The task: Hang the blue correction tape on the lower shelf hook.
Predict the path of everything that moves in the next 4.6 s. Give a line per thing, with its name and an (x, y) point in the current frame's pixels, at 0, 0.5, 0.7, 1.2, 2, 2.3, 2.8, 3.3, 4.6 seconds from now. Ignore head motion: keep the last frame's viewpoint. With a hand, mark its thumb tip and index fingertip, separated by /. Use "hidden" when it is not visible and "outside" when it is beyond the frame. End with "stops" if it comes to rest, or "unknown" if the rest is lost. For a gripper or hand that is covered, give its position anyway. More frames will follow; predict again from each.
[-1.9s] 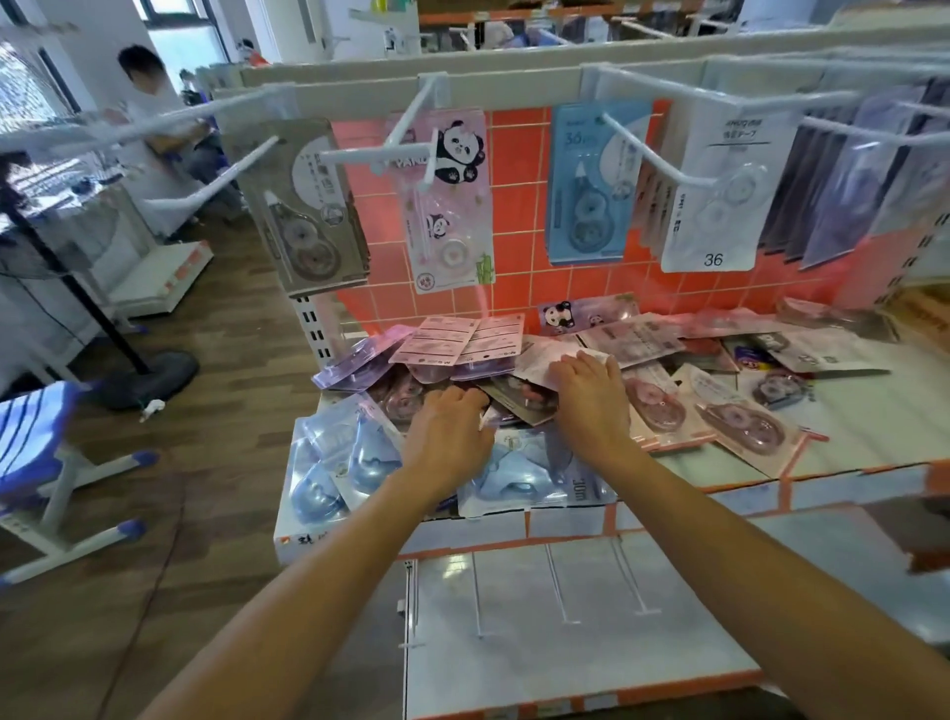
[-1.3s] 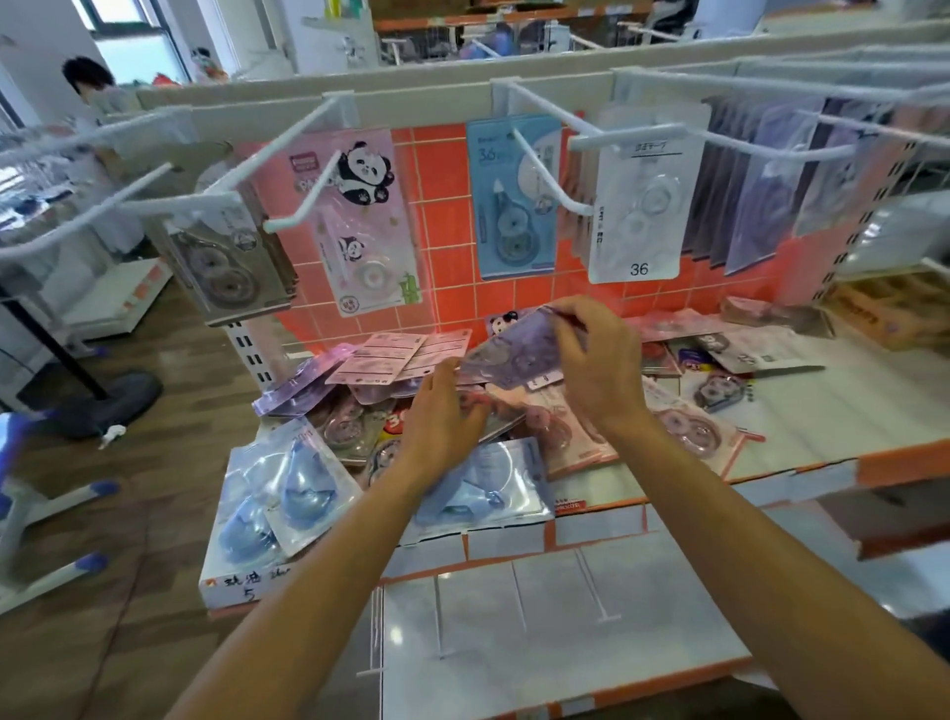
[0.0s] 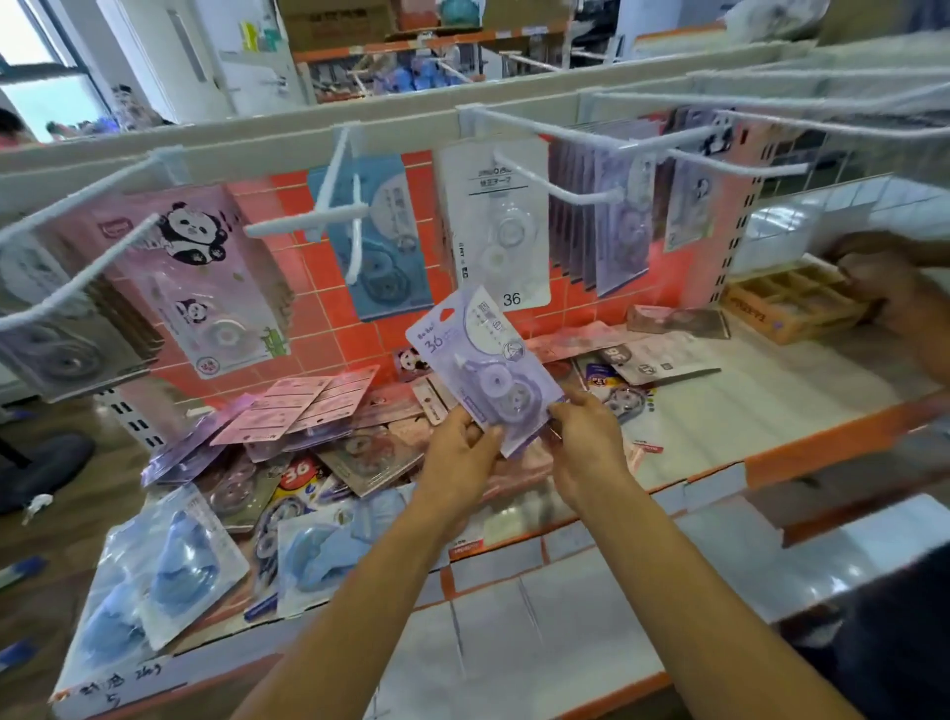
purple correction tape pack: (485, 370) (604, 366) (650, 337) (774, 261) (656, 221) (633, 209) (641, 207) stops
pink correction tape pack: (590, 451) (590, 451) (590, 451) (590, 451) (590, 451) (590, 451) (590, 451) (587, 446) (545, 497)
left hand: (504, 425)/(510, 404) (576, 421)/(583, 402) (601, 394)/(610, 373) (680, 335)/(678, 325) (612, 280)/(600, 283) (596, 276)/(583, 297) (568, 410)/(551, 392) (561, 430)/(545, 427) (539, 573)/(533, 542)
right hand: (546, 412)/(541, 390) (623, 316)/(613, 327) (674, 265)/(669, 275) (834, 172)/(819, 181) (660, 170)/(678, 162) (636, 167)/(650, 168) (604, 361)/(596, 349) (571, 414)/(555, 393) (561, 435)/(547, 446)

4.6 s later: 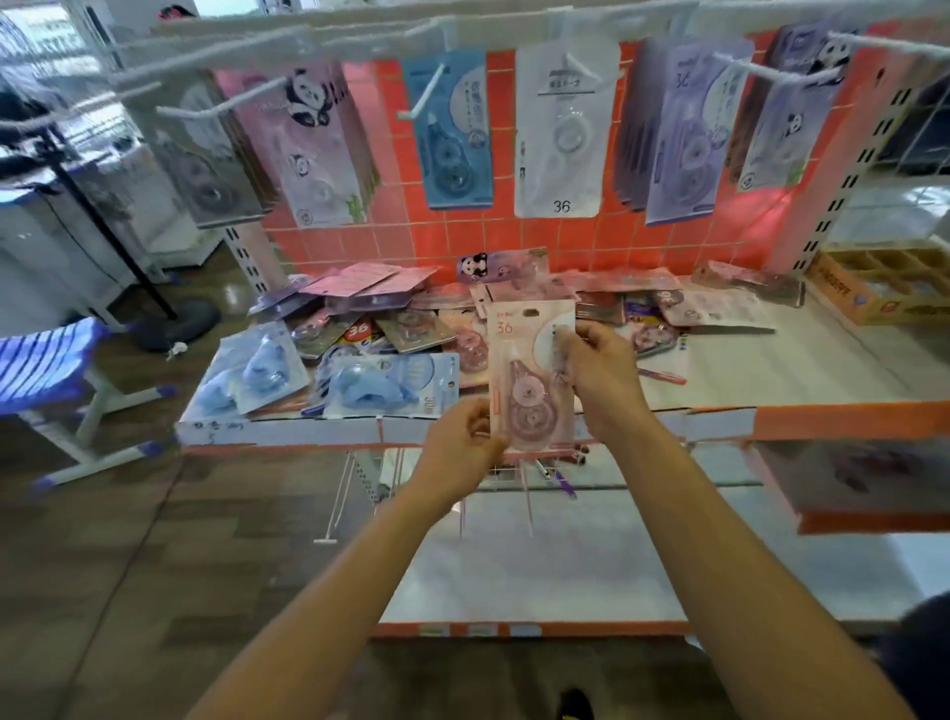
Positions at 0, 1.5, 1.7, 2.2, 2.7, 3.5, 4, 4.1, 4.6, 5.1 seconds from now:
pink correction tape pack: (531, 376) (495, 587) (503, 592) (523, 582) (524, 557) (515, 459) (514, 453) (514, 453) (514, 453) hidden
left hand: (514, 438)/(514, 413) (492, 589)/(496, 579) (498, 583)/(503, 570) (515, 572)/(519, 556) (514, 551)/(518, 538) (503, 467)/(491, 464) (501, 521)/(493, 513) (504, 539)/(493, 529) (497, 596)/(497, 576) (554, 487)/(552, 484)
right hand: (560, 330)/(547, 339) (508, 547)/(506, 549) (518, 548)/(513, 552) (540, 527)/(536, 532) (536, 513)/(533, 518) (528, 444)/(538, 440) (517, 526)/(532, 518) (512, 546)/(527, 537) (508, 598)/(512, 577) (573, 506)/(564, 502)

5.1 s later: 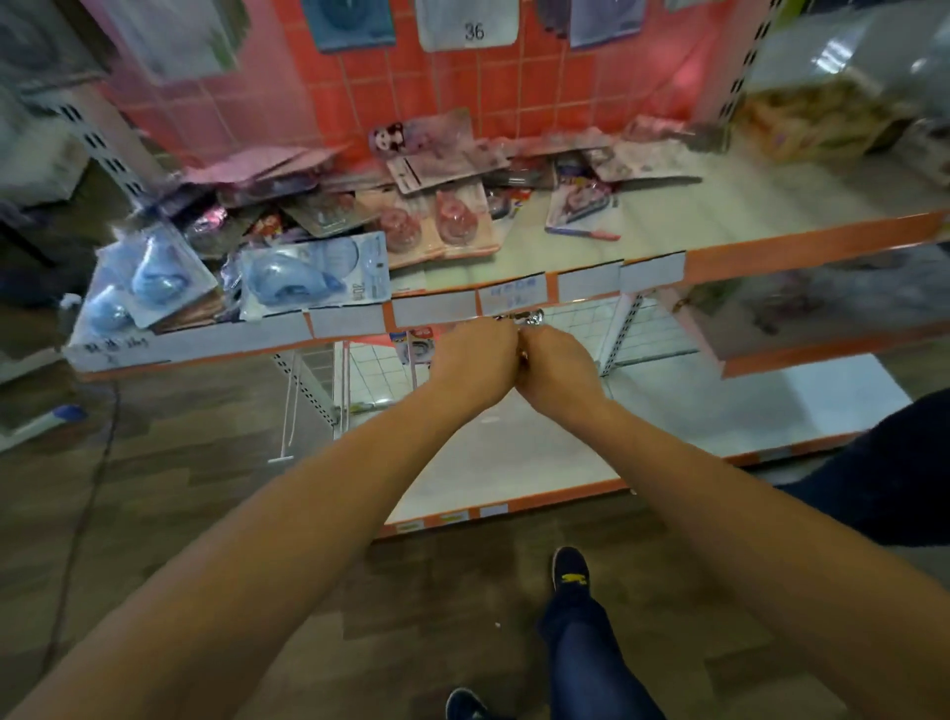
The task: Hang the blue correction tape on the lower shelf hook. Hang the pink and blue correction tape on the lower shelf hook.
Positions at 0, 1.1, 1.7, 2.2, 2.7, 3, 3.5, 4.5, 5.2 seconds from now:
blue-carded pack with blue correction tape: (647, 160) (652, 150) (676, 120) (671, 127) (621, 162) (541, 206) (417, 363) (418, 450) (427, 456)
left hand: (503, 342)/(501, 343) (610, 204)/(587, 176) (636, 180)/(625, 149) (637, 200)/(641, 167) (592, 230)/(590, 200) (518, 279)/(516, 247) (416, 405)/(414, 385) (420, 470)/(418, 456) (426, 468)/(426, 455)
right hand: (524, 359)/(515, 358) (635, 179)/(627, 157) (679, 101)/(668, 99) (672, 103)/(662, 100) (628, 107)/(614, 115) (552, 138)/(542, 140) (439, 301)/(436, 307) (424, 423)/(429, 426) (431, 429)/(434, 432)

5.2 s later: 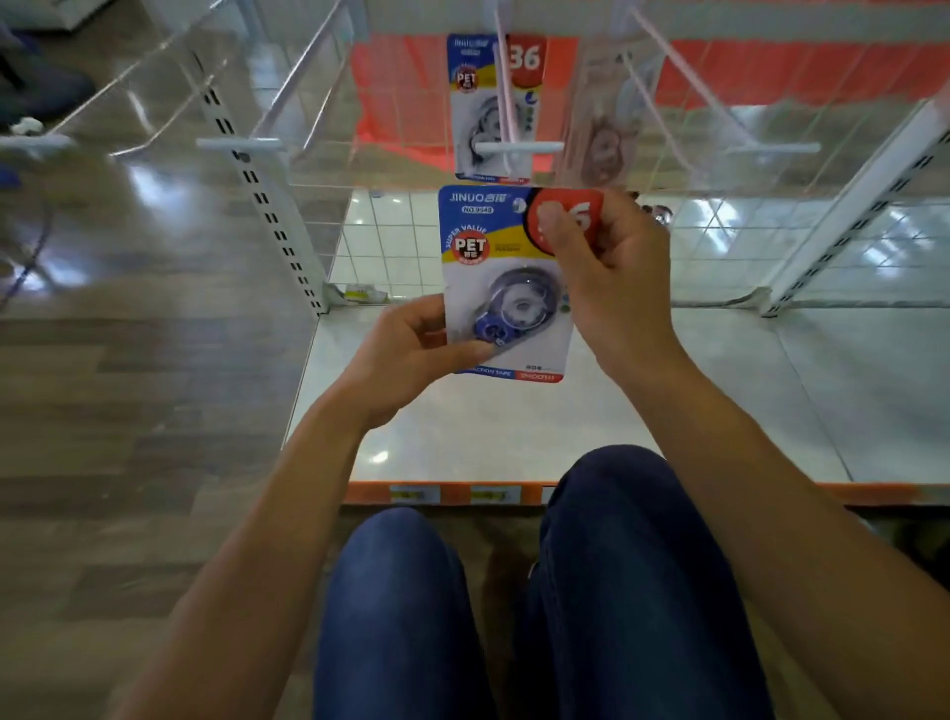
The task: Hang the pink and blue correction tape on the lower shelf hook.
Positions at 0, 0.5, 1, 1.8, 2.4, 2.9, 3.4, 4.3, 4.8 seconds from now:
blue-carded pack with blue correction tape: (511, 284) (505, 256) (493, 129) (496, 96) stops
left hand: (490, 346)/(493, 313) (483, 320)/(485, 287) (482, 172)/(459, 169) (490, 231)/(455, 220) (512, 249)/(492, 212) unknown
right hand: (542, 196)/(546, 212) (530, 172)/(532, 194) (516, 72)/(529, 84) (494, 231)/(510, 232) (534, 233)/(541, 252) unknown

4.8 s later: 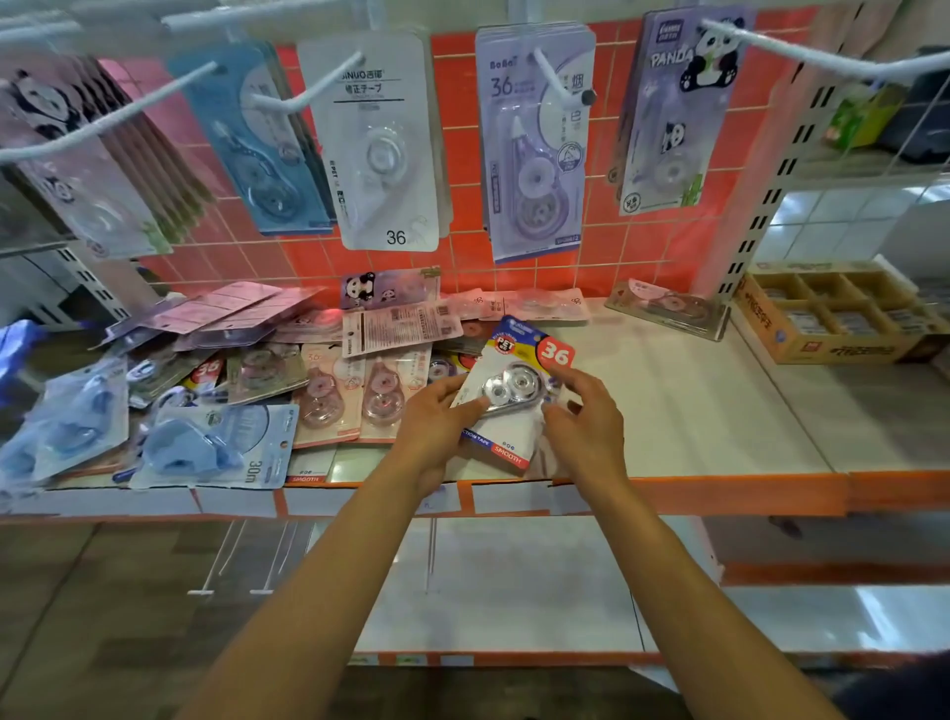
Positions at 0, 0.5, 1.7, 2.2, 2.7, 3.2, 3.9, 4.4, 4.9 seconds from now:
blue-carded pack with grey correction tape: (512, 392) (485, 399) (202, 653) (283, 636) (347, 621) (358, 603) (374, 540) (385, 477) (385, 477)
left hand: (487, 404)/(483, 382) (451, 434)/(447, 407) (167, 711)/(178, 671) (266, 671)/(272, 640) (343, 646)/(345, 624) (356, 622)/(359, 599) (375, 550)/(375, 538) (388, 489)/(378, 491) (382, 517)/(368, 506)
right hand: (549, 399)/(551, 363) (527, 373)/(528, 357) (228, 600)/(226, 603) (298, 590)/(297, 592) (353, 594)/(352, 599) (359, 584)/(365, 583) (379, 518)/(383, 520) (388, 456)/(406, 446) (400, 506)/(421, 491)

